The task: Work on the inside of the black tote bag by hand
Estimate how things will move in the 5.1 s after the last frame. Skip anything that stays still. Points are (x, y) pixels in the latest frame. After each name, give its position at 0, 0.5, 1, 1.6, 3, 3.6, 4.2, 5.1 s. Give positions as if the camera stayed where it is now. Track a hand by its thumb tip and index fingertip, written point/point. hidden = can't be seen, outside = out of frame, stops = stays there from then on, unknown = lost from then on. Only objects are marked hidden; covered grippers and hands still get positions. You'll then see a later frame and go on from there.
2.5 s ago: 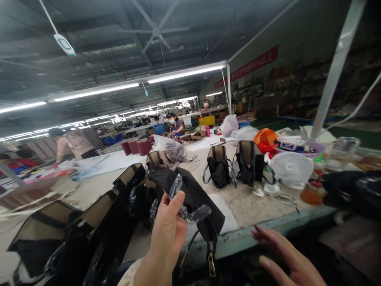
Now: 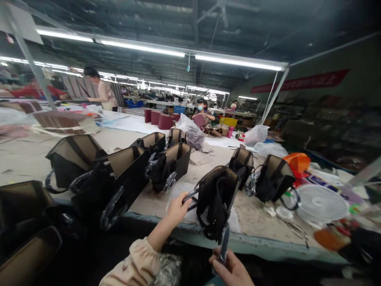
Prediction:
black tote bag: (215, 200) (217, 196) (224, 197) (228, 187) (238, 182) stops
left hand: (191, 200)/(192, 196) (206, 191)/(200, 176) (208, 188)/(209, 178) (210, 184)/(208, 177) (226, 179)/(229, 172) (226, 173)/(226, 171) stops
right hand: (217, 260)/(213, 251) (247, 217)/(244, 206) (221, 195)/(226, 193) (235, 196)/(229, 195) (231, 172)/(224, 171) (230, 170)/(228, 174) (230, 170)/(229, 175) (233, 172)/(235, 176)

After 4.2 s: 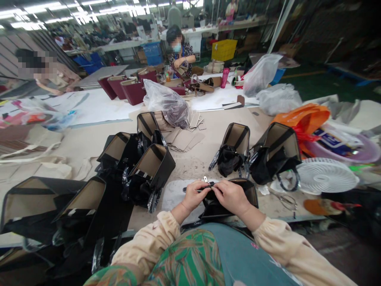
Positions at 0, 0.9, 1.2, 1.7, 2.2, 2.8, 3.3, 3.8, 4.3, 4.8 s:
left hand: (210, 189)/(210, 187) (210, 188)/(211, 188) (210, 187)/(210, 188) (211, 187)/(210, 188) (216, 188)/(215, 185) (216, 185)/(215, 188) (216, 182)/(214, 187) (217, 183)/(215, 187) (222, 181)/(221, 183) (222, 180)/(219, 183)
right hand: (215, 188)/(215, 189) (219, 188)/(223, 190) (223, 186)/(226, 189) (223, 184)/(226, 187) (224, 183)/(227, 186) (224, 183)/(226, 186) (230, 181)/(233, 185) (230, 180)/(233, 184) (231, 180)/(233, 183) (238, 178)/(240, 181)

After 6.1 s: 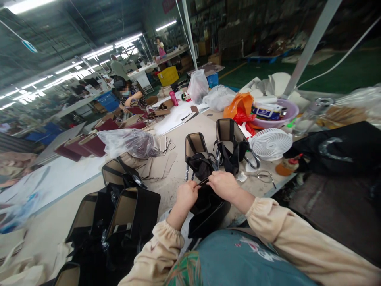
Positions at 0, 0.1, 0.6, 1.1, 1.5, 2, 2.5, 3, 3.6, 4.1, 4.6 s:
left hand: (199, 187)/(197, 189) (199, 187)/(197, 189) (200, 187)/(198, 190) (200, 188)/(198, 190) (204, 187)/(204, 182) (204, 183)/(203, 184) (204, 184)/(203, 186) (207, 182)/(207, 181) stops
right hand: (208, 183)/(212, 183) (208, 183)/(212, 183) (208, 181)/(211, 180) (208, 181)/(211, 180) (208, 180)/(211, 179) (211, 179)/(215, 180) (211, 178)/(215, 179) (212, 178)/(214, 179) (213, 182)/(213, 172) (211, 183)/(213, 178) (212, 178)/(215, 178)

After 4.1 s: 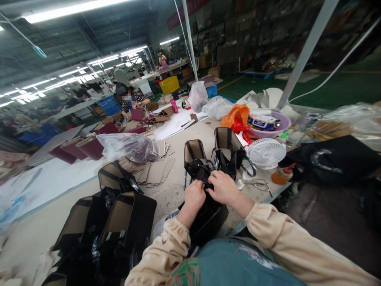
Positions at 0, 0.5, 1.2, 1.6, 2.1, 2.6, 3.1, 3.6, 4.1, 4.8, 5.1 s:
black tote bag: (207, 214) (206, 214) (207, 215) (208, 213) (208, 212) (206, 213) (207, 215) (212, 220) (204, 227) (208, 228) (212, 225)
left hand: (202, 186)/(203, 188) (202, 186)/(203, 188) (206, 187)/(207, 181) (207, 185)/(207, 186) (205, 183)/(204, 185) (190, 194)/(189, 196) (189, 197)/(188, 199) (196, 209)/(194, 211) (180, 234)/(182, 248) (221, 255)/(219, 266) (214, 231)/(208, 220)
right hand: (208, 189)/(210, 184) (210, 184)/(212, 185) (212, 183)/(214, 184) (213, 182)/(214, 184) (220, 195)/(220, 182) (226, 206)/(228, 191) (227, 223)/(226, 216) (221, 229)/(224, 237) (229, 265)/(223, 212) (222, 207)/(217, 206) (222, 203)/(217, 201)

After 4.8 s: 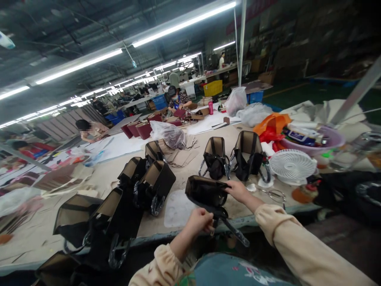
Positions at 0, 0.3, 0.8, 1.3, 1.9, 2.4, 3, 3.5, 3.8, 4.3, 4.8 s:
black tote bag: (207, 196) (211, 196) (211, 191) (208, 188) stops
left hand: (211, 212)/(207, 218) (210, 195)/(208, 188) (207, 180)/(206, 181) (206, 177)/(207, 179) (207, 176)/(207, 178) stops
right hand: (223, 189)/(221, 188) (225, 187)/(222, 185) (222, 184)/(221, 179) (221, 178)/(220, 178) (221, 176)/(221, 177) (220, 174)/(222, 177) (217, 177)/(217, 175) (216, 174)/(217, 177) (216, 173)/(217, 177) (214, 176)/(215, 175) (211, 174)/(211, 175)

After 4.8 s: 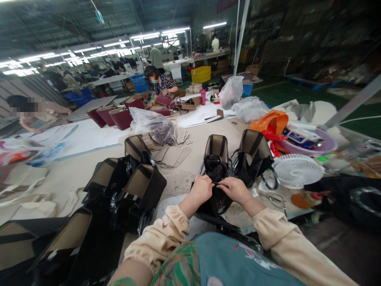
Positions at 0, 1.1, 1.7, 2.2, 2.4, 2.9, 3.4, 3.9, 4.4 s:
left hand: (213, 185)/(212, 186) (205, 181)/(202, 183) (205, 181)/(201, 183) (204, 183)/(201, 184) (204, 182)/(202, 183) (203, 185)/(201, 186) (200, 188)/(199, 189) (201, 185)/(199, 187) (200, 184)/(199, 186)
right hand: (218, 185)/(218, 186) (219, 184)/(220, 187) (218, 184)/(220, 187) (211, 184)/(213, 186) (212, 184)/(216, 188) (207, 183)/(209, 186) (210, 186)/(214, 189) stops

